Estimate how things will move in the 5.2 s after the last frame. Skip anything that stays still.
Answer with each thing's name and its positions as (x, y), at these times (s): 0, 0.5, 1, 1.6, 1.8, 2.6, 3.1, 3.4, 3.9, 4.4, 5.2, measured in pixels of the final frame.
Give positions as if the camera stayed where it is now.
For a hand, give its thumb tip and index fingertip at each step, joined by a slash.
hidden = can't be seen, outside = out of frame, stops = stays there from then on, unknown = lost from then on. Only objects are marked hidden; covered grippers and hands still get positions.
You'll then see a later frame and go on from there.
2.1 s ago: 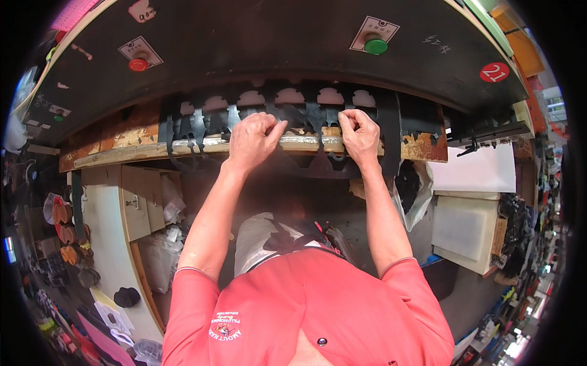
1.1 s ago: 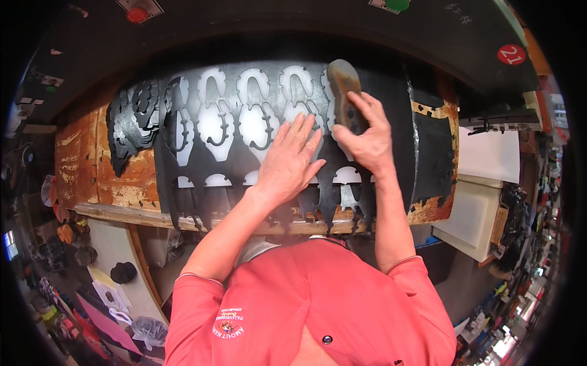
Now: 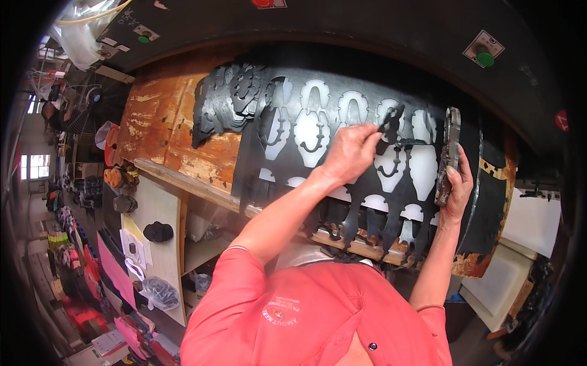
sole-shaped metal cutting die: (449, 156) (451, 157) (446, 153) (473, 187) (520, 221) (456, 153) (446, 159) (446, 158) (446, 172) stops
black sheet with cut-outs: (353, 156) (353, 156) (366, 154) (373, 163) (372, 167) (365, 160) (362, 160) (356, 154) stops
black cut sole piece: (394, 130) (245, 87) hidden hidden hidden hidden hidden hidden hidden hidden hidden
wooden sliding press table: (316, 178) (316, 178) (316, 178) (316, 178) (316, 178) (316, 178) (316, 178) (316, 178) (333, 174) (341, 163) (336, 173)
left hand: (379, 138)/(380, 135) (239, 92)/(236, 93) (356, 123)/(345, 90) (337, 133)/(331, 98) (335, 130)/(331, 97) (336, 113)/(330, 86) (334, 112)/(330, 85) (336, 122)/(337, 102) (376, 236)/(369, 237) (382, 224)/(372, 220) (379, 227)/(368, 223)
right hand: (450, 167)/(454, 144) (450, 171)/(456, 148) (443, 168)/(452, 144) (480, 201)/(480, 173) (528, 251)/(523, 205) (443, 175)/(464, 156) (433, 192)/(455, 167) (432, 190)/(454, 169) (471, 180)/(474, 173) (465, 219)/(462, 221) (433, 233)/(432, 237)

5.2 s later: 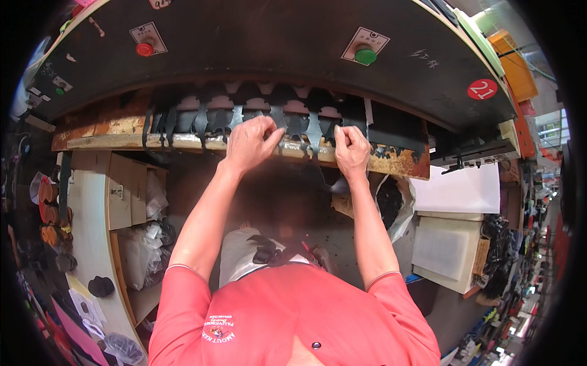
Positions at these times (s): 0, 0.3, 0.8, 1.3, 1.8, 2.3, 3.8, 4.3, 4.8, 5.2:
sole-shaped metal cutting die: (333, 87) (333, 87) (329, 72) (347, 75) (350, 78) (341, 74) (338, 68) (333, 81) stops
black sheet with cut-outs: (257, 114) (257, 114) (254, 104) (253, 85) stops
stack of black cut pieces: (142, 82) (142, 82) (142, 82) (142, 82) (142, 82) (142, 82) (161, 74) (158, 77) (170, 64) (175, 58)
black cut sole piece: hidden hidden hidden (339, 69) (267, 49) (171, 57) hidden hidden hidden hidden
wooden sliding press table: (243, 135) (241, 143) (209, 154) stops
left hand: (281, 131)/(271, 132) (275, 142)/(266, 140) (304, 96)/(306, 77) (347, 90)/(344, 82) (253, 57)/(255, 60) (163, 60)/(160, 64) (129, 81)/(116, 92) (134, 80)/(134, 89) (153, 61)/(154, 63) (171, 58)/(157, 60)
right hand: (338, 128)/(340, 135) (334, 123)/(336, 127) (324, 91)/(333, 72) (351, 74)/(349, 70) (353, 80)/(352, 73) (338, 84)/(347, 74) (330, 80)/(333, 72) (163, 60)/(185, 42) (171, 61)/(188, 44) (173, 63)/(183, 51)

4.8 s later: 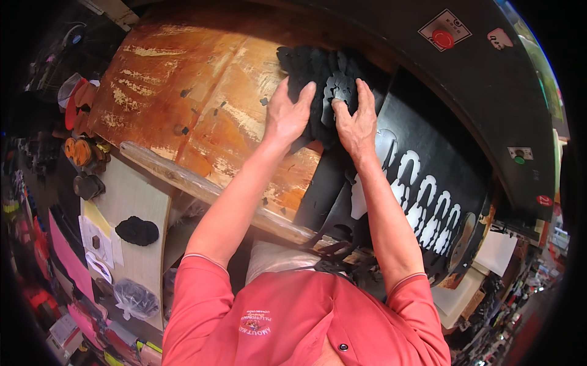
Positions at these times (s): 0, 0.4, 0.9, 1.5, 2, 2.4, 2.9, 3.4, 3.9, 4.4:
stack of black cut pieces: (323, 90) (335, 87) (308, 74) (297, 98) (283, 99) (280, 105) (279, 102) (264, 111) (258, 116) (270, 99)
left hand: (311, 85)/(302, 77) (342, 102)/(307, 72) (301, 121)/(282, 55) (276, 133)/(286, 73) (269, 137)/(261, 73) (265, 129)/(261, 69) (264, 135)/(255, 69) (262, 142)/(253, 74) (263, 149)/(240, 78) (263, 131)/(239, 67)
right hand: (336, 101)/(360, 81) (344, 114)/(353, 90) (305, 142)/(331, 99) (316, 147)/(326, 105) (304, 118)/(289, 67) (303, 134)/(297, 67) (289, 144)/(328, 60) (286, 130)/(267, 70) (291, 138)/(265, 72) (296, 130)/(306, 60)

